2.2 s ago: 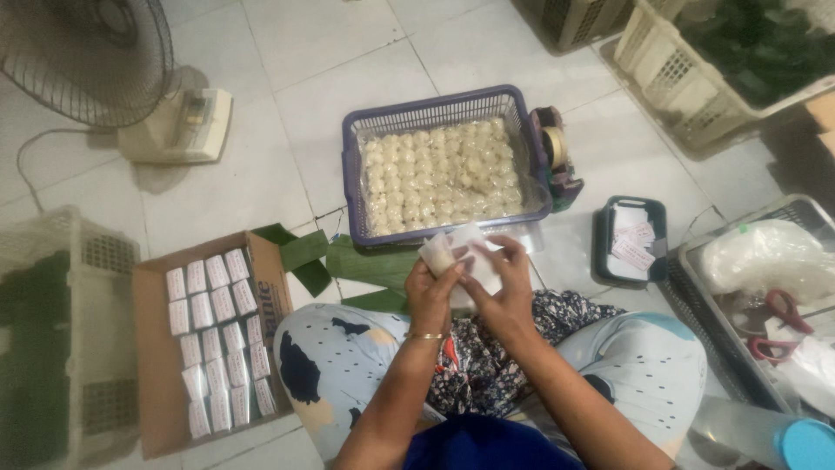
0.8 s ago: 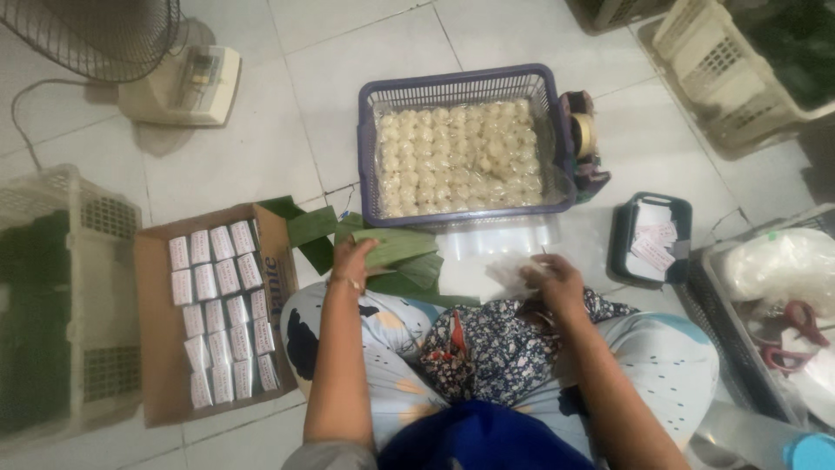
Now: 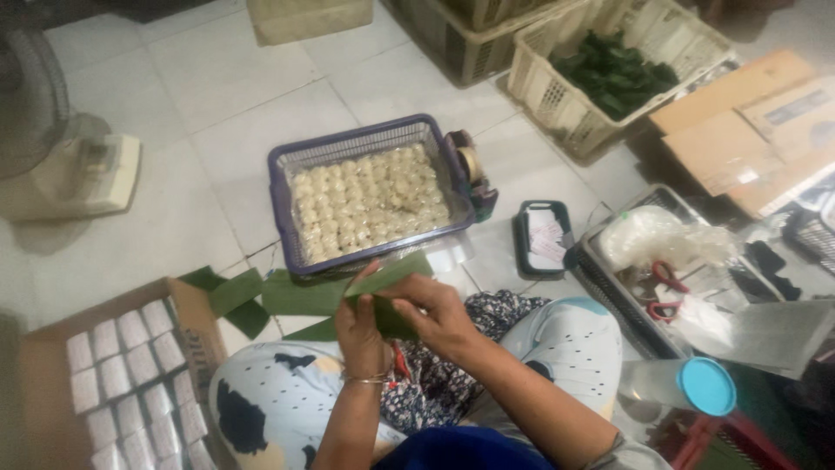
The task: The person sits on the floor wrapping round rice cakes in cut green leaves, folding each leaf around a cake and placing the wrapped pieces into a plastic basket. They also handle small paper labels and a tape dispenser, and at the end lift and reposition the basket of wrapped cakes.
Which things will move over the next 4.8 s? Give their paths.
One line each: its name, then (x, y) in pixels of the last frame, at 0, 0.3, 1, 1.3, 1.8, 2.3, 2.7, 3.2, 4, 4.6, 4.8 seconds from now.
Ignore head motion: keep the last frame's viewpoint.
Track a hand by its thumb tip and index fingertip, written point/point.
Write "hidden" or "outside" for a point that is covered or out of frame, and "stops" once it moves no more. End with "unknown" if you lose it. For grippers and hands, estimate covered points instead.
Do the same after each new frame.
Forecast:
green banana leaf wrapper: (389, 287) (391, 280) (381, 265) (396, 295) (428, 258) (433, 261) (384, 257) (388, 262) (395, 286) (391, 291) (386, 291)
clear plastic film: (410, 236) (410, 236) (410, 236) (410, 236) (398, 248) (392, 254) (346, 240) (388, 250) (421, 262) (414, 271) (405, 275)
left hand: (362, 294)/(377, 267) (377, 303)/(365, 269) (387, 285)/(368, 265) (394, 296)/(380, 294) (379, 266)/(382, 276) (355, 278)/(352, 279) (338, 262)/(361, 262) (398, 277)/(383, 255) (391, 294)/(381, 276) stops
right hand: (397, 308)/(387, 290) (395, 301)/(393, 266) (394, 287)/(400, 268) (404, 302)/(409, 295) (437, 264)/(445, 261) (438, 262)/(447, 259) (406, 262)/(410, 253) (407, 271)/(405, 265) (546, 259)/(549, 261) (543, 257)/(555, 258) (528, 248)/(550, 252)

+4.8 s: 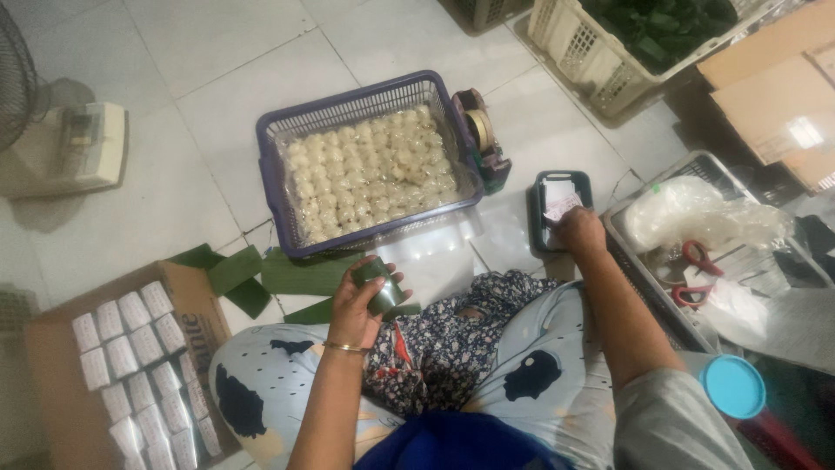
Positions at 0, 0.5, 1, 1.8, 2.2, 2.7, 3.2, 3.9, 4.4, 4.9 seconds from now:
green banana leaf wrapper: (378, 286) (380, 286) (385, 276) (370, 279) (365, 279) (406, 283) (408, 272) stops
small printed paper label: (561, 209) (558, 213) (483, 213) (377, 279) (370, 278) hidden hidden hidden hidden hidden
left hand: (384, 283)/(375, 260) (385, 282)/(376, 259) (395, 274)/(380, 249) (381, 279)/(356, 247) (380, 268)/(357, 254) (393, 268)/(395, 263) (393, 259)/(393, 258) stops
right hand: (544, 219)/(569, 224) (548, 225)/(554, 211) (510, 204)/(498, 207) (395, 279)/(392, 267) (390, 289)/(385, 245) (461, 199)/(466, 187) (506, 162)/(503, 165) (488, 151)/(490, 160) (491, 160)/(496, 166) (490, 147)/(495, 148)

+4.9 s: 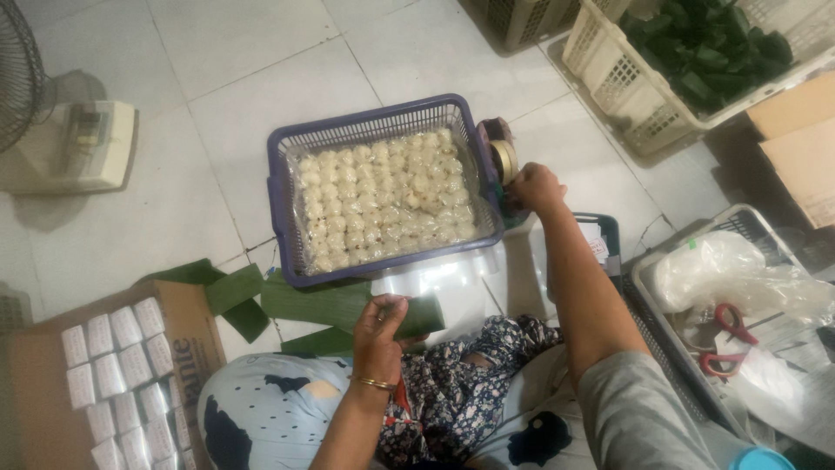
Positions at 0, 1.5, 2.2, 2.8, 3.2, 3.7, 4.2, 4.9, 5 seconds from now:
green banana leaf wrapper: (416, 316) (417, 317) (415, 324) (390, 360) (230, 349) (162, 385) hidden hidden hidden
translucent plastic sheet: hidden hidden hidden hidden hidden (436, 306) (436, 306) (457, 309) (454, 308)
left hand: (402, 302)/(401, 303) (400, 307)/(400, 303) (411, 348)/(411, 347) (385, 393)/(364, 360) (242, 362)/(215, 362) (204, 365)/(191, 381) (429, 305)/(434, 303) (438, 311)/(437, 310) (433, 311)/(430, 306)
right hand: (512, 178)/(517, 180) (526, 211)/(529, 211) (437, 328)/(430, 328) (416, 358)/(399, 331) (326, 361)/(311, 302) (385, 317)/(385, 292) (507, 279)/(512, 286) (482, 278)/(480, 278) (478, 282)/(471, 284)

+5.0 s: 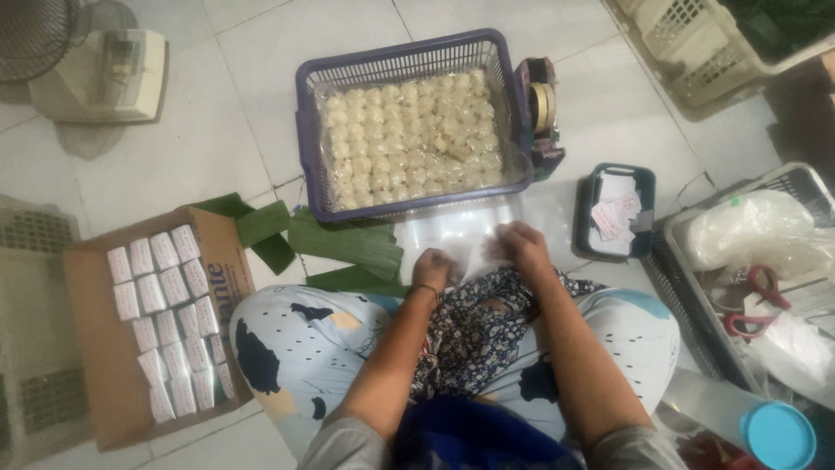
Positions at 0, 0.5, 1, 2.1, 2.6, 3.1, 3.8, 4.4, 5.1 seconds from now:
translucent plastic sheet: (475, 256) (331, 178) (458, 132) (434, 227) (404, 226) (388, 234) (409, 258) (421, 263) (416, 264)
round white rice cake: hidden hidden (458, 134) (448, 219) (399, 248) (386, 257) (409, 260) (431, 261) (414, 265)
green banana leaf wrapper: (344, 243) (344, 243) (344, 243) (344, 243) (344, 243) (344, 243) (344, 243) (345, 241) (370, 267)
left hand: (454, 258)/(451, 252) (308, 164)/(297, 155) (462, 157)/(465, 159) (419, 215)/(428, 203) (374, 235)/(389, 215) (400, 260)/(389, 228) (397, 243)/(416, 242) (323, 237)/(286, 228) (338, 257)/(363, 254)
right hand: (502, 230)/(495, 232) (470, 254)/(467, 254) (467, 258)/(465, 256) (445, 234)/(454, 205) (398, 280)/(400, 255) (395, 294)/(405, 244) (404, 275)/(404, 245) (432, 266)/(428, 252) (429, 264)/(427, 249)

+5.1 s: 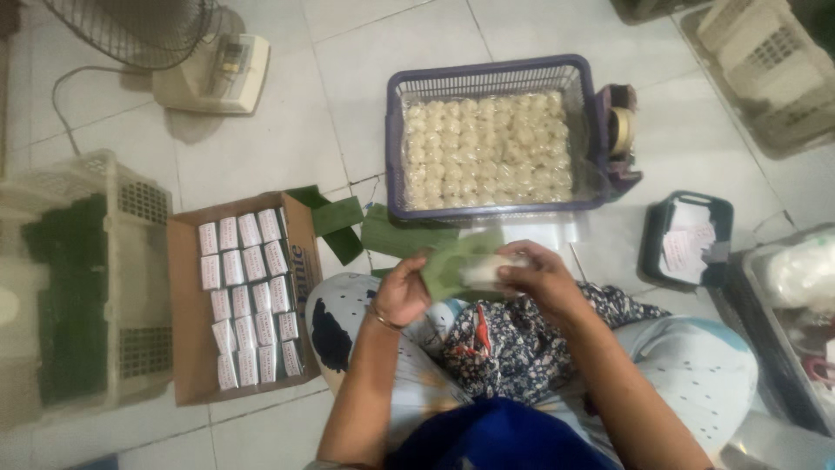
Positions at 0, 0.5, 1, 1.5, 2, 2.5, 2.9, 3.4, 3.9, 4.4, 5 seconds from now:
green banana leaf wrapper: (454, 265) (496, 273) (502, 267) (504, 263) (500, 271) (539, 234) (533, 236) (506, 252) (514, 265) (496, 304) (529, 297)
clear plastic film: (524, 232) (524, 232) (524, 232) (524, 232) (524, 232) (511, 235) (508, 236) (485, 250) (511, 266) (506, 315) hidden
left hand: (419, 254)/(441, 253) (449, 260)/(492, 249) (497, 275)/(490, 244) (489, 271)/(480, 232) (492, 269)/(476, 256) (488, 235)/(472, 232) (481, 230)/(479, 233) (458, 243)/(470, 248) (513, 266)/(500, 237) (494, 297)/(490, 273) (519, 289)/(514, 267)
right hand: (504, 271)/(501, 256) (496, 280)/(498, 265) (505, 275)/(522, 244) (502, 279)/(507, 251) (498, 279)/(507, 265) (540, 239)/(554, 228) (533, 242)/(543, 233) (515, 256)/(521, 248) (530, 263)/(526, 264) (633, 239)/(631, 237) (667, 240)/(678, 242)

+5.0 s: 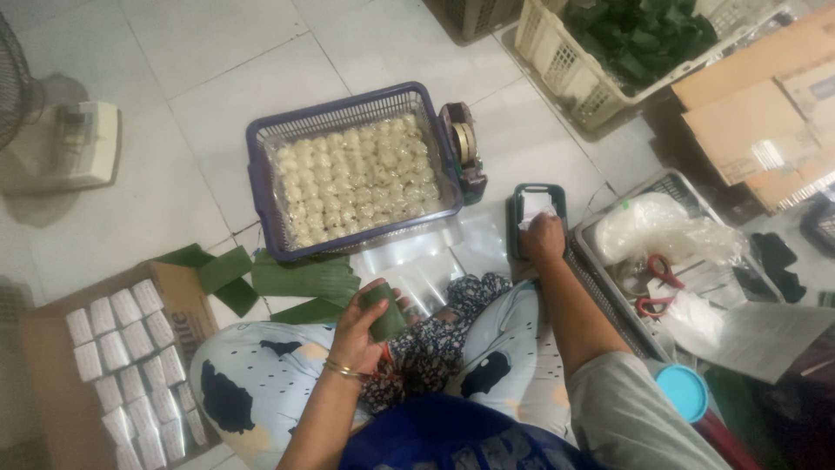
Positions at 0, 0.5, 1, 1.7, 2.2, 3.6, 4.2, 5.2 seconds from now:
green banana leaf wrapper: (382, 312) (372, 292) (353, 277) (342, 279) (342, 267) (384, 257) (368, 272) (125, 378)
small printed paper label: (536, 215) (537, 220) (392, 248) (360, 267) (348, 262) hidden hidden (123, 375)
left hand: (387, 304)/(384, 283) (373, 284)/(372, 262) (362, 274)/(341, 240) (357, 270)/(332, 235) (353, 263)/(336, 238) (388, 269)/(381, 263) (377, 284)/(367, 276) (158, 361)/(132, 368)
right hand: (522, 227)/(532, 226) (537, 216)/(545, 218) (412, 258)/(410, 244) (375, 273)/(375, 255) (358, 297)/(358, 256) (476, 197)/(481, 196) (387, 268)/(384, 249) (341, 264)/(344, 226)

